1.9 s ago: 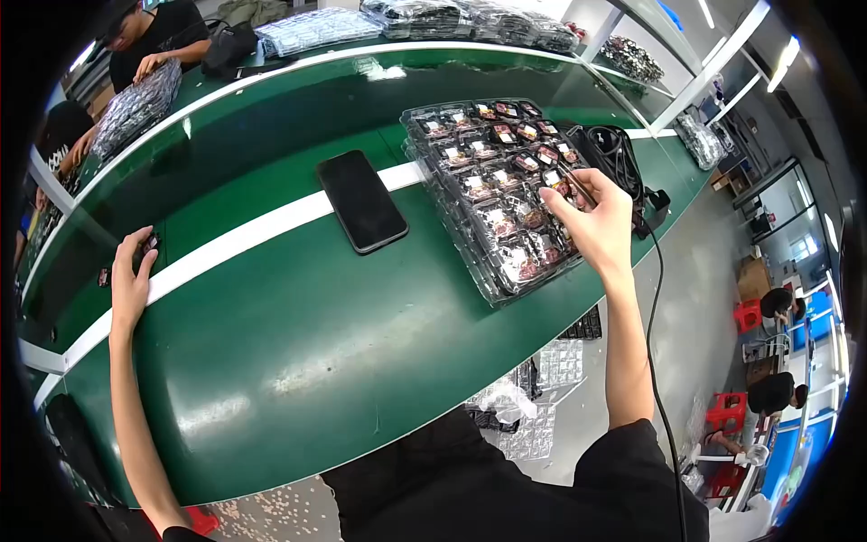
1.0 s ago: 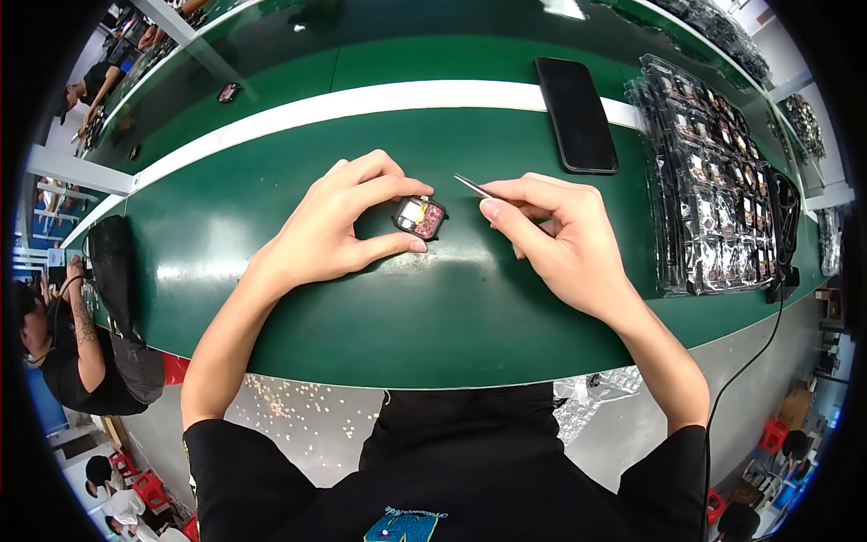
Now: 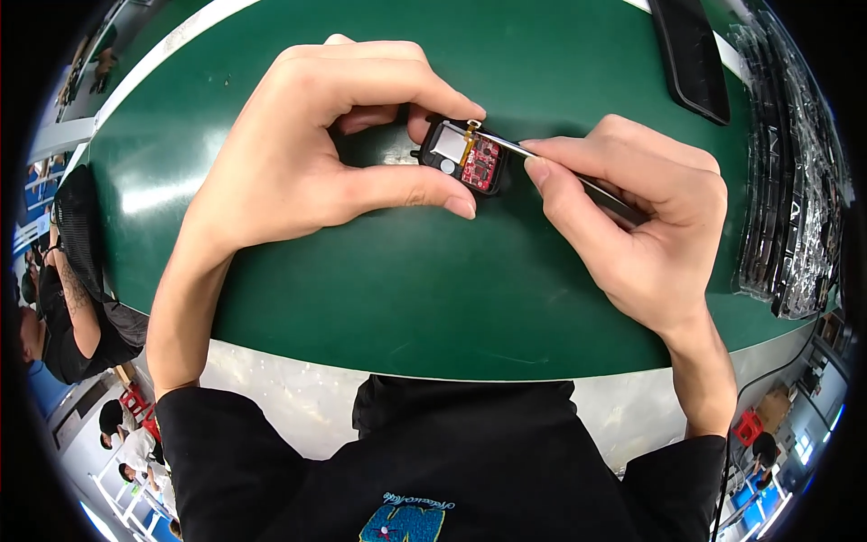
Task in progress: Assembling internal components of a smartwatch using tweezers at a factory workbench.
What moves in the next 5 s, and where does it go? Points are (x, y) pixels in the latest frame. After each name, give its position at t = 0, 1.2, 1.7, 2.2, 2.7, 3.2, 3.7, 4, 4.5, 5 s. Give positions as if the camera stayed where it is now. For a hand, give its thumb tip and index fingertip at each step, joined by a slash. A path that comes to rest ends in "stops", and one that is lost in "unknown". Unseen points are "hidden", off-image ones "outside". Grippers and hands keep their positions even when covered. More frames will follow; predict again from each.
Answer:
metal tweezers: (549, 165) (523, 143) (541, 161) (542, 167) (544, 178) (552, 181) (551, 140) (517, 151) (801, 271) (811, 300)
open smartwatch case with red circuit board: (463, 156) (465, 146) (451, 154) (455, 160) (453, 164) (450, 163) (471, 151) (484, 169) (787, 266) (807, 277)
left hand: (436, 215)/(474, 116) (430, 198)/(456, 106) (413, 217)/(448, 111) (424, 220)/(461, 123) (427, 224)/(459, 133) (428, 224)/(463, 134) (434, 213)/(496, 94) (426, 202)/(498, 104) outside outside
right hand: (546, 169)/(537, 146) (546, 157)/(532, 125) (540, 173)/(529, 145) (541, 175)/(527, 152) (539, 180)/(529, 158) (550, 182)/(538, 155) (535, 156)/(528, 116) (493, 212)/(513, 149) (765, 294)/(802, 262) (799, 281)/(816, 279)

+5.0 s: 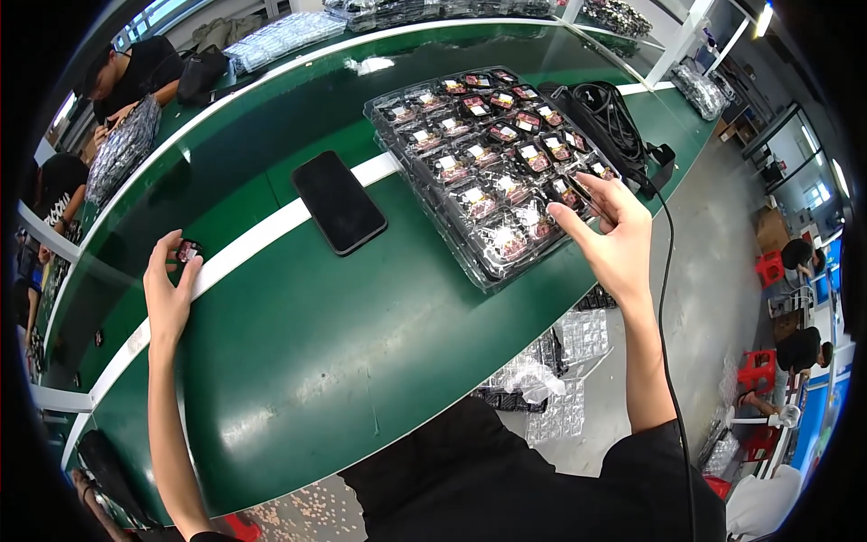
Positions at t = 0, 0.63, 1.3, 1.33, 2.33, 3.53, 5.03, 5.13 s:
metal tweezers: (588, 198) (365, 322) (320, 335) (319, 335) (309, 331) (310, 338) (301, 351) (300, 356)
open smartwatch case with red circuit board: (187, 252) (272, 345) (287, 352) (286, 352) (282, 348) (281, 357) (288, 359) (288, 357)
left hand: (194, 260)/(180, 232) (285, 372)/(257, 310) (292, 379)/(276, 336) (291, 379)/(276, 335) (283, 376)/(267, 336) (283, 385)/(272, 344) (287, 387)/(278, 333) (287, 387)/(277, 335)
right hand: (556, 209)/(579, 180) (371, 330)/(352, 313) (319, 336)/(308, 332) (319, 337)/(309, 332) (318, 333)/(293, 323) (314, 340)/(301, 335) (304, 370)/(288, 338) (304, 370)/(289, 338)

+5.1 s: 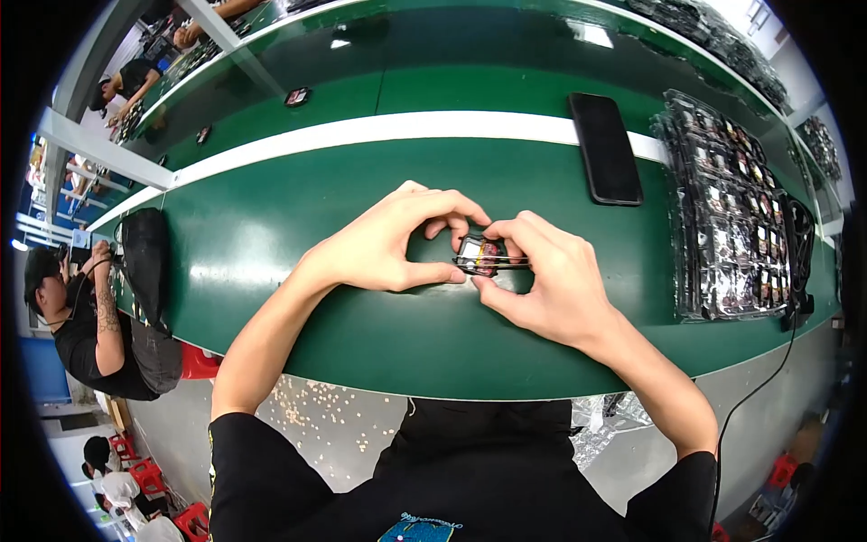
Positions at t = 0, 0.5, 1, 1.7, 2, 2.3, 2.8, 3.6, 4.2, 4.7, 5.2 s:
metal tweezers: (494, 263) (562, 257) (737, 106) (716, 148) (569, 219) (553, 195) (516, 220) (510, 239) stops
open smartwatch case with red circuit board: (480, 256) (541, 248) (719, 100) hidden hidden hidden hidden hidden hidden hidden hidden
open smartwatch case with red circuit board: (298, 96) (298, 96) (298, 96) (298, 96) (321, 80) (456, 211) (455, 226) (465, 243) (466, 235) (461, 241) (463, 244)
left hand: (453, 283)/(483, 228) (486, 444)/(532, 408) outside (346, 101)/(320, 72) (351, 102)/(334, 72) (434, 248)/(470, 168) (441, 258)/(459, 207) (447, 271)/(468, 221) (442, 259)/(459, 214) (436, 270)/(456, 216) (441, 273)/(464, 221)
right hand: (487, 279)/(496, 239) (551, 275)/(571, 228) (714, 114)/(728, 106) (682, 141)/(687, 128) (544, 227)/(553, 204) (539, 207)/(540, 208) (529, 231)/(518, 222) (514, 244)/(506, 234) (515, 243)/(499, 221) (513, 245)/(501, 230) (514, 250)/(501, 237)

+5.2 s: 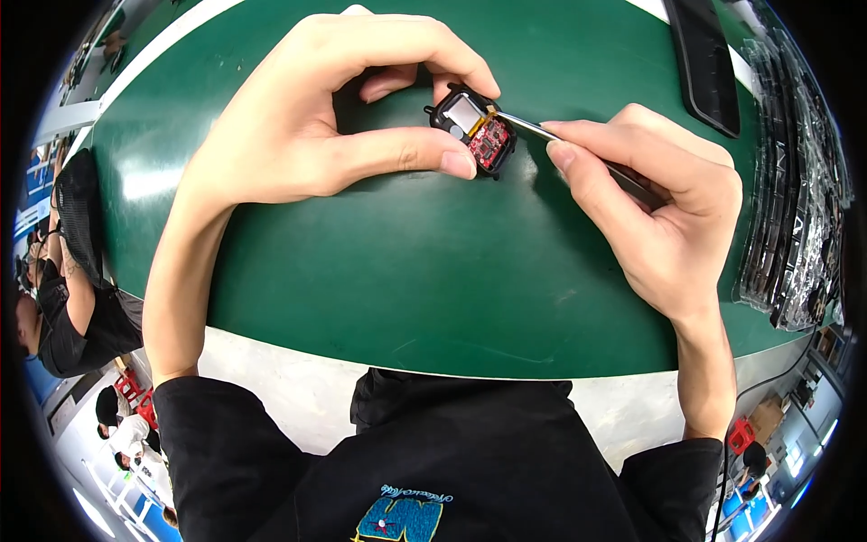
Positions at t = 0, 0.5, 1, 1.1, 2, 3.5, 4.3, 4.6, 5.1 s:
left hand: (437, 179)/(486, 91) (440, 185)/(486, 102) (440, 183)/(483, 105) (441, 185)/(484, 107) (434, 180)/(475, 102) (425, 184)/(469, 92) (426, 191)/(462, 100) (428, 191)/(468, 98) (462, 191)/(496, 117)

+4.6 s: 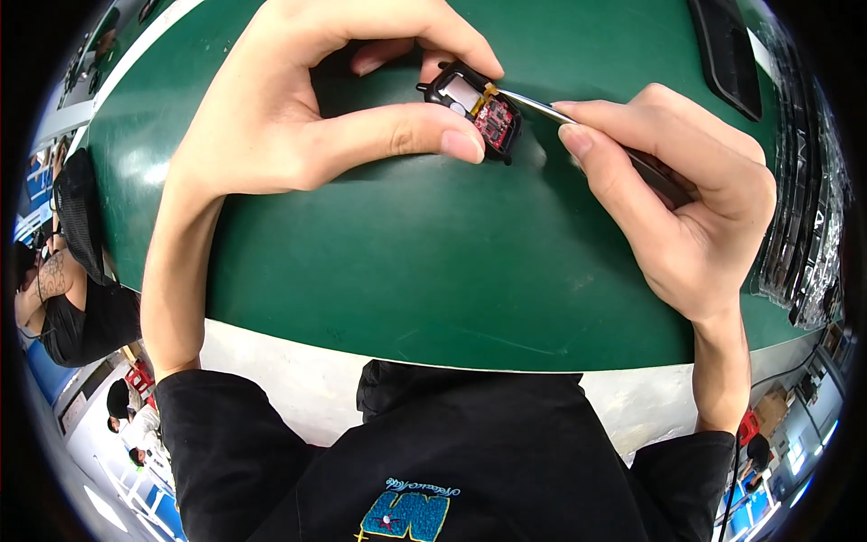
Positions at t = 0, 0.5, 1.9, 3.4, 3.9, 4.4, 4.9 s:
metal tweezers: (583, 129) (582, 128) (587, 133) (579, 146) (588, 144) (569, 146) (614, 88)
left hand: (432, 170)/(474, 70) (470, 170)/(506, 87) (455, 177)/(495, 83) (445, 177)/(476, 84) (439, 180)/(488, 71) (440, 181)/(483, 79) (447, 171)/(497, 80)
right hand: (587, 140)/(568, 113) (596, 143)/(572, 108) (591, 143)/(575, 109) (576, 147)/(561, 120) (589, 146)/(574, 119) (582, 156)/(565, 129) (609, 111)/(601, 77)

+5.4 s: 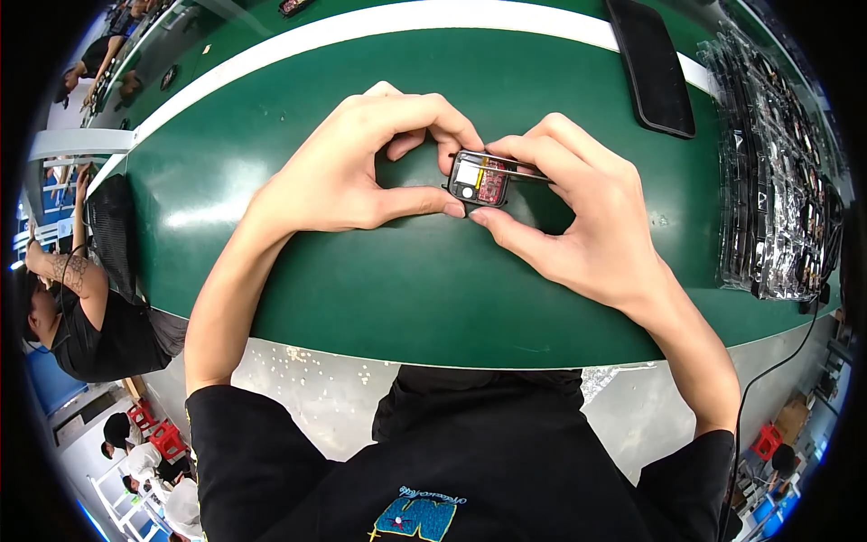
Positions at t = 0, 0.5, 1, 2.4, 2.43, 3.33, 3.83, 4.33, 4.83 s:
metal tweezers: (512, 167) (505, 167) (500, 182) hidden hidden (554, 171) (560, 164) (551, 163) (558, 168)
open smartwatch case with red circuit board: hidden outside outside (483, 98) (479, 98) (488, 165) (486, 159) (482, 163) (480, 167)
left hand: (442, 210)/(474, 143) (443, 219)/(470, 154) (513, 0)/outside (469, 138)/(469, 80) (470, 135)/(472, 77) (465, 206)/(485, 131) (464, 199)/(481, 122) (455, 207)/(474, 124) (456, 220)/(472, 131)

